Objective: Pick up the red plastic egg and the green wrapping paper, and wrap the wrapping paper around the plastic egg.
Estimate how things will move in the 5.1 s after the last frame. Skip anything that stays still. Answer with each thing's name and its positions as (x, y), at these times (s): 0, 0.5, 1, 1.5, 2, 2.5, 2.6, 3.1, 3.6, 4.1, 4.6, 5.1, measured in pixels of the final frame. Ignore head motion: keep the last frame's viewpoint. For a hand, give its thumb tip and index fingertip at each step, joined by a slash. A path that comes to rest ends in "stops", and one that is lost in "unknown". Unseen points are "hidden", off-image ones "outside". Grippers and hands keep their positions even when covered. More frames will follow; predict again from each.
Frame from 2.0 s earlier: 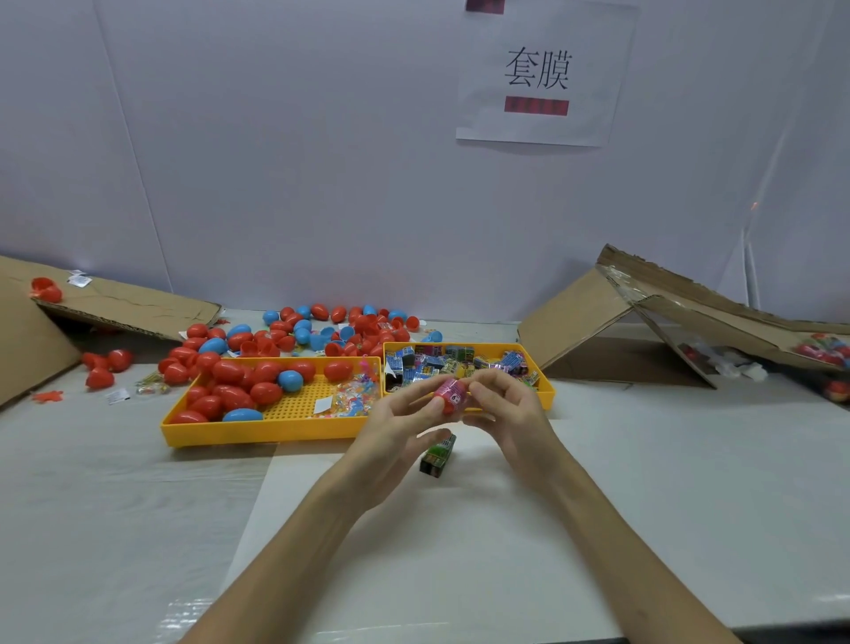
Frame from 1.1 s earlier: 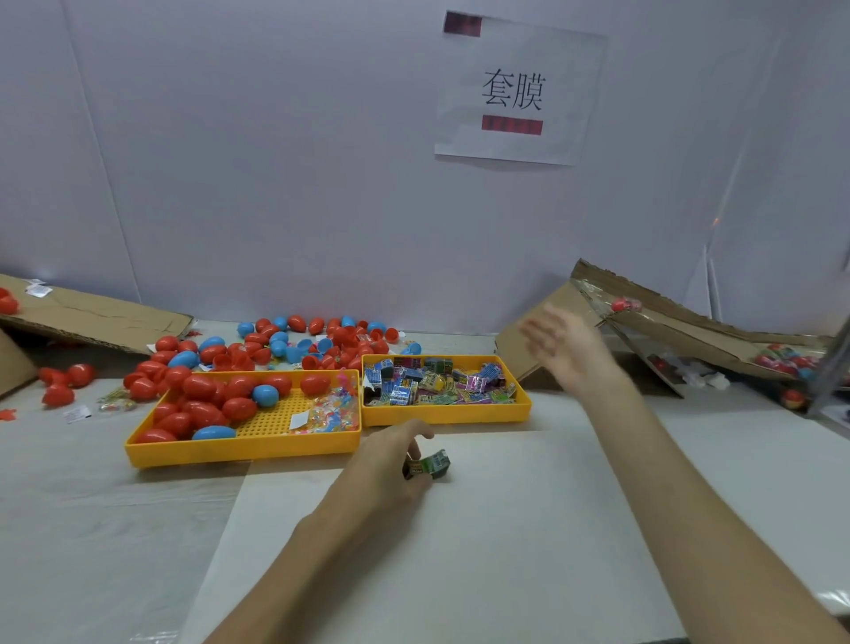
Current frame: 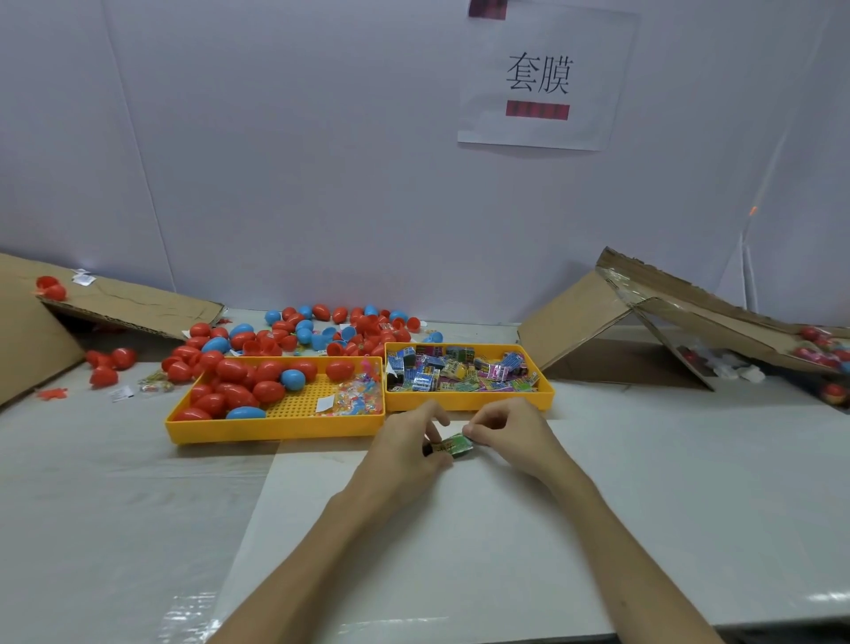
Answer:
green wrapper sleeve: (458, 445) (454, 433) (462, 424) (456, 414) (448, 412) (445, 416) (450, 408) (454, 389) (474, 374) (471, 378) (460, 393) (449, 398)
red plastic egg: hidden hidden hidden hidden hidden hidden hidden hidden (416, 361) (422, 382) (434, 394) (435, 402)
left hand: (453, 456)/(449, 422) (448, 417)/(451, 412) (459, 412)/(466, 418) (449, 415)/(455, 418) (438, 408)/(435, 418) (445, 416)/(438, 409) (437, 404)/(434, 394) (276, 383)/(269, 372) (408, 365)/(418, 353) (418, 382)/(424, 364) (424, 378)/(440, 380) (430, 387)/(443, 382)
right hand: (466, 426)/(465, 435) (456, 414)/(458, 416) (460, 407)/(456, 404) (451, 407)/(461, 411) (458, 409)/(451, 390) (449, 410)/(448, 385) (453, 406)/(452, 380) (463, 400)/(465, 359) (494, 382)/(485, 349) (490, 381)/(480, 353) (482, 387)/(467, 363) (463, 392)/(456, 374)

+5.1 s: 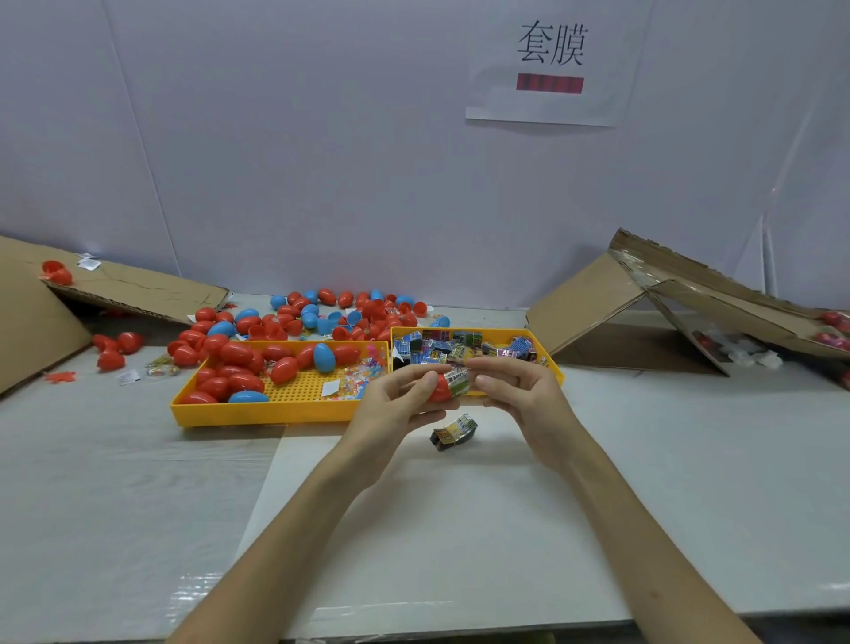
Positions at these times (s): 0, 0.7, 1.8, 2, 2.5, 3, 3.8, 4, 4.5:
green wrapper sleeve: (457, 382) (456, 394) (451, 385) (441, 382) (440, 364) stops
right hand: (471, 377)/(464, 358) (458, 389)/(458, 380) (449, 387)/(471, 376) (446, 384)/(452, 386) (438, 393)/(450, 365) (441, 390)/(457, 357) (447, 392)/(459, 364) stops

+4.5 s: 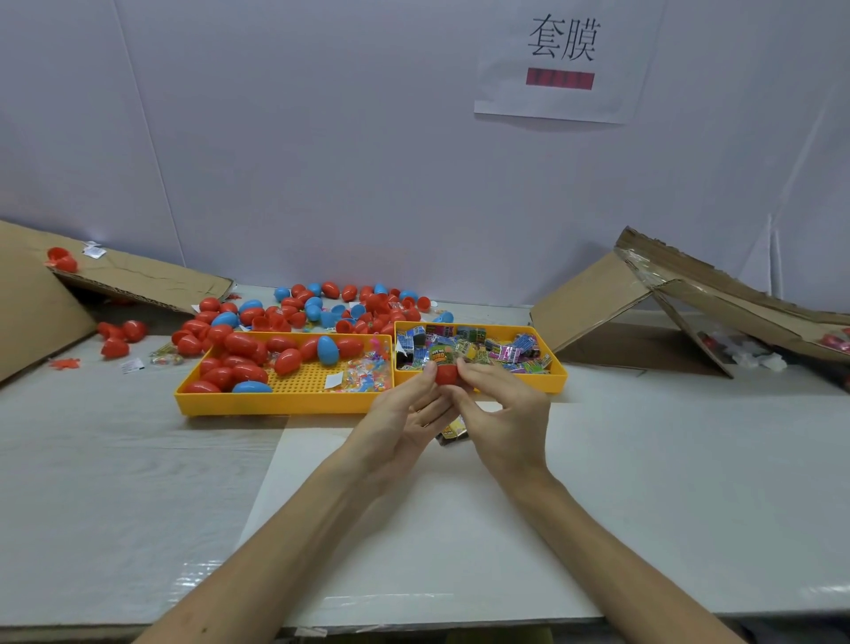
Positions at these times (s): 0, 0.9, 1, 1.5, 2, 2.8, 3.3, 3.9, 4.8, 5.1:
green wrapper sleeve: (445, 359) (443, 358) (445, 358) (442, 360) (439, 360) (438, 362) (440, 363) (453, 372) stops
left hand: (440, 363)/(461, 368) (440, 363)/(465, 369) (442, 362)/(466, 364) (440, 362)/(468, 364) (435, 360)/(467, 367) (434, 361)/(455, 363) (435, 365)/(454, 364) (450, 367)/(453, 352) (462, 383)/(461, 355) (463, 383)/(458, 355)
right hand: (452, 387)/(462, 360) (454, 384)/(458, 347) (453, 383)/(450, 345) (453, 382)/(455, 342) (449, 383)/(453, 352) (448, 388)/(449, 352) (450, 385)/(453, 363) (465, 377)/(462, 376) (470, 380)/(471, 388) (470, 383)/(472, 390)

